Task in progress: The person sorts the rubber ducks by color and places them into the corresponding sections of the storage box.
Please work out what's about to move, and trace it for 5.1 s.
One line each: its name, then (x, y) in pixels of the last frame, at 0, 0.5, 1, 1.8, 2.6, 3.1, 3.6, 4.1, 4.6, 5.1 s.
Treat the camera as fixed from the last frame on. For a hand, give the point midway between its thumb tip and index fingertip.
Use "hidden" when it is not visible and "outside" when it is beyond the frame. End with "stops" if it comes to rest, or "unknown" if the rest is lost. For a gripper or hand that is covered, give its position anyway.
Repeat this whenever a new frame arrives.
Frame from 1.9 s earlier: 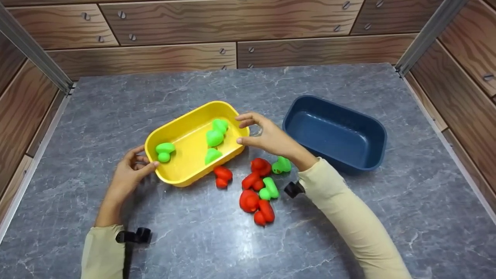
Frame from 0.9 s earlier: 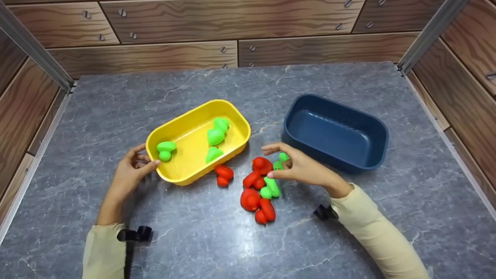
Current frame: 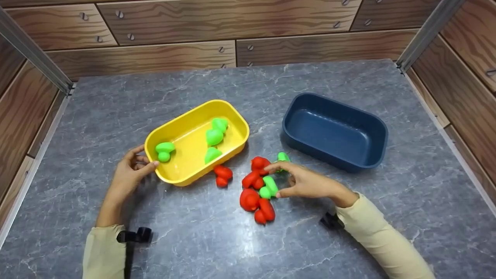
green rubber duck: (269, 188) (269, 187) (269, 187) (273, 179) (268, 172) (248, 155) (224, 137) (206, 134) (191, 137) (192, 138)
right hand: (277, 186) (277, 190) (277, 189) (282, 182) (278, 174) (259, 157) (236, 139) (217, 137) (203, 140) (202, 140)

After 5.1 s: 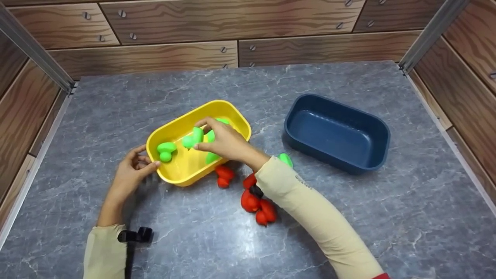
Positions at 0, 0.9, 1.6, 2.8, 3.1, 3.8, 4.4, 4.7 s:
green rubber duck: (194, 138) (185, 160) stops
right hand: (204, 140) (216, 143) (248, 139) (286, 164) stops

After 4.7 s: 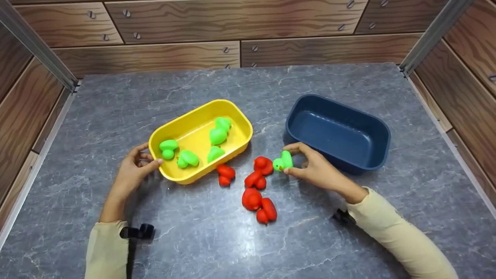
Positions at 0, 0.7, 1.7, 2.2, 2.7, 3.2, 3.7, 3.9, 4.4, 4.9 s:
green rubber duck: (284, 161) (280, 150) (229, 123) (199, 136) stops
left hand: (167, 155) (167, 155) (167, 155) (166, 154) (167, 155) (166, 154) (164, 153) (162, 151) (164, 145) (184, 153)
right hand: (290, 163) (286, 152) (240, 129) (209, 140) (205, 137) (207, 134) (214, 134) (221, 133) (243, 124) (271, 118)

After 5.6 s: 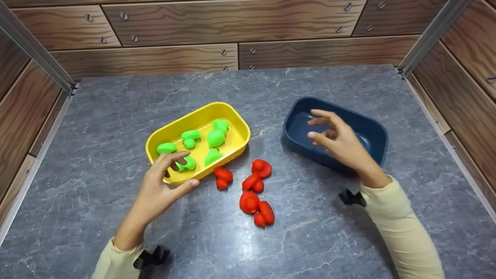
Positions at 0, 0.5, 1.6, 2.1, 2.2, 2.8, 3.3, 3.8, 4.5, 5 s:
red rubber duck: (250, 203) (250, 203) (250, 203) (250, 203) (250, 203) (250, 203) (250, 203) (250, 203) (251, 204) (260, 193)
left hand: (204, 170) (221, 178) (249, 198) (254, 203) (253, 204) (255, 205) (260, 205) (260, 207) (259, 208) (268, 198)
right hand: (315, 127) (345, 132) (382, 142) (379, 148) (380, 149) stops

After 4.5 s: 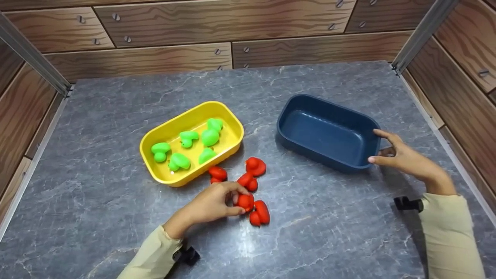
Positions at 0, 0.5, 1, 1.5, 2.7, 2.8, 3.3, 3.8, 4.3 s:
red rubber duck: (245, 202) (253, 191) (276, 171) (291, 151) (315, 123) (315, 121) (304, 136) stops
left hand: (253, 206) (262, 196) (282, 175) (297, 156) (321, 128) (322, 127) (323, 121) (321, 127) (312, 141)

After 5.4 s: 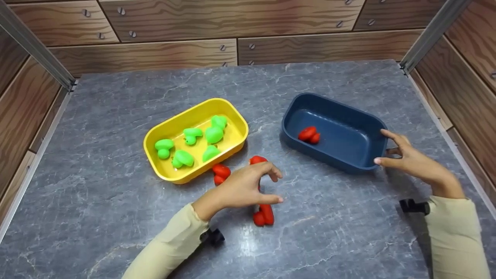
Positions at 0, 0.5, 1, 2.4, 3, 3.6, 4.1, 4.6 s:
red rubber duck: (264, 215) (264, 215) (264, 214) (267, 212) (278, 202) (301, 183) (313, 168) (320, 157)
left hand: (288, 191) (275, 206) (273, 215) (273, 213) (284, 203) (306, 185) (318, 171) (326, 160)

